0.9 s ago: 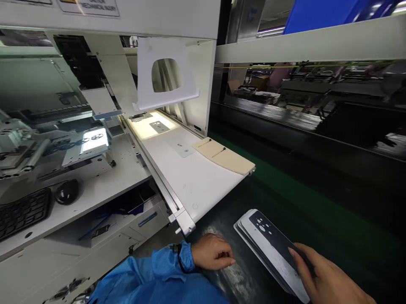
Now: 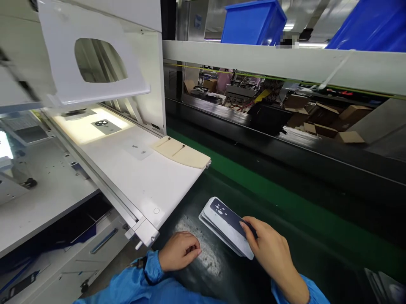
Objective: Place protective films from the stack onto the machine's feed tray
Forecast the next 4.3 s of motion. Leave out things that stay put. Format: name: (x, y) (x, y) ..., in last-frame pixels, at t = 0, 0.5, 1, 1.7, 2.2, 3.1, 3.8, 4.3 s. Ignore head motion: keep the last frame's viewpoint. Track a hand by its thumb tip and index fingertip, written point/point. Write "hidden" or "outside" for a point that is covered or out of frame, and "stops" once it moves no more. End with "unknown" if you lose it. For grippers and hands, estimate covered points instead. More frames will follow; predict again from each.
phone-shaped protective film with camera holes: (231, 218) (212, 203) (183, 195) (197, 201) (200, 221) (153, 163) (155, 161) (153, 159)
left hand: (199, 250)/(197, 253) (199, 253)/(198, 252) (195, 238)/(198, 215) (199, 220)/(195, 215) (177, 218)/(191, 218) (194, 250)/(198, 244) stops
right hand: (245, 221)/(240, 221) (224, 203)/(220, 199) (195, 189)/(190, 187) (215, 225)/(197, 218) (223, 215)/(212, 214) (143, 195)/(155, 174) (144, 189)/(155, 171) (188, 207)/(186, 193)

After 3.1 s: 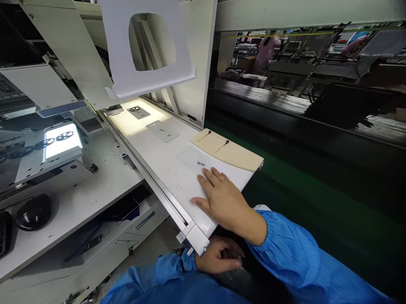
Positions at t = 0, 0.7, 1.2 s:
right hand: (189, 198)/(199, 174) (190, 191)/(199, 170) (248, 225)/(240, 205)

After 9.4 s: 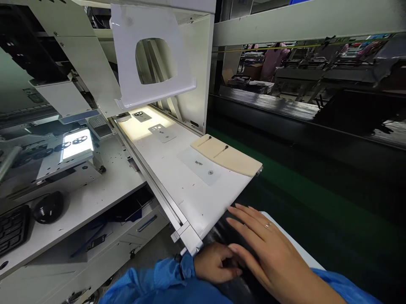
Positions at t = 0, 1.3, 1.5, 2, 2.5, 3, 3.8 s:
phone-shaped protective film with camera holes: (291, 243) (291, 243) (291, 243) (282, 247) (289, 251) (298, 256) (308, 260)
right hand: (235, 241)/(227, 218) (283, 262)/(280, 241) (282, 260)/(279, 240) (284, 263)/(279, 244) unknown

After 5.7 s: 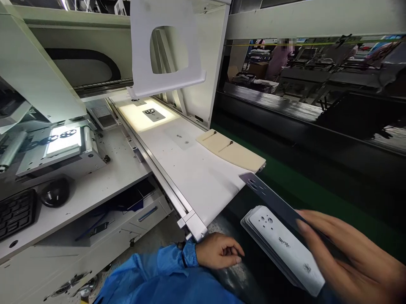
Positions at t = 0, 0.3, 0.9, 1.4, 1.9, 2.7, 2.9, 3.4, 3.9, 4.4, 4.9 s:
phone-shaped protective film with camera holes: hidden (221, 165) (215, 171) (213, 165) (215, 163) (199, 150) stops

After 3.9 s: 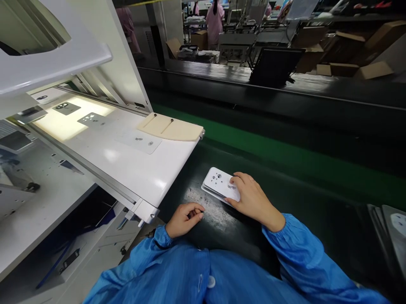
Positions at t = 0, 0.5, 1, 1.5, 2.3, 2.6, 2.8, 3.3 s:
right hand: (225, 196)/(228, 183) (226, 196)/(228, 185) (229, 195)/(228, 184) (231, 195)/(228, 187) (241, 190)/(243, 185) stops

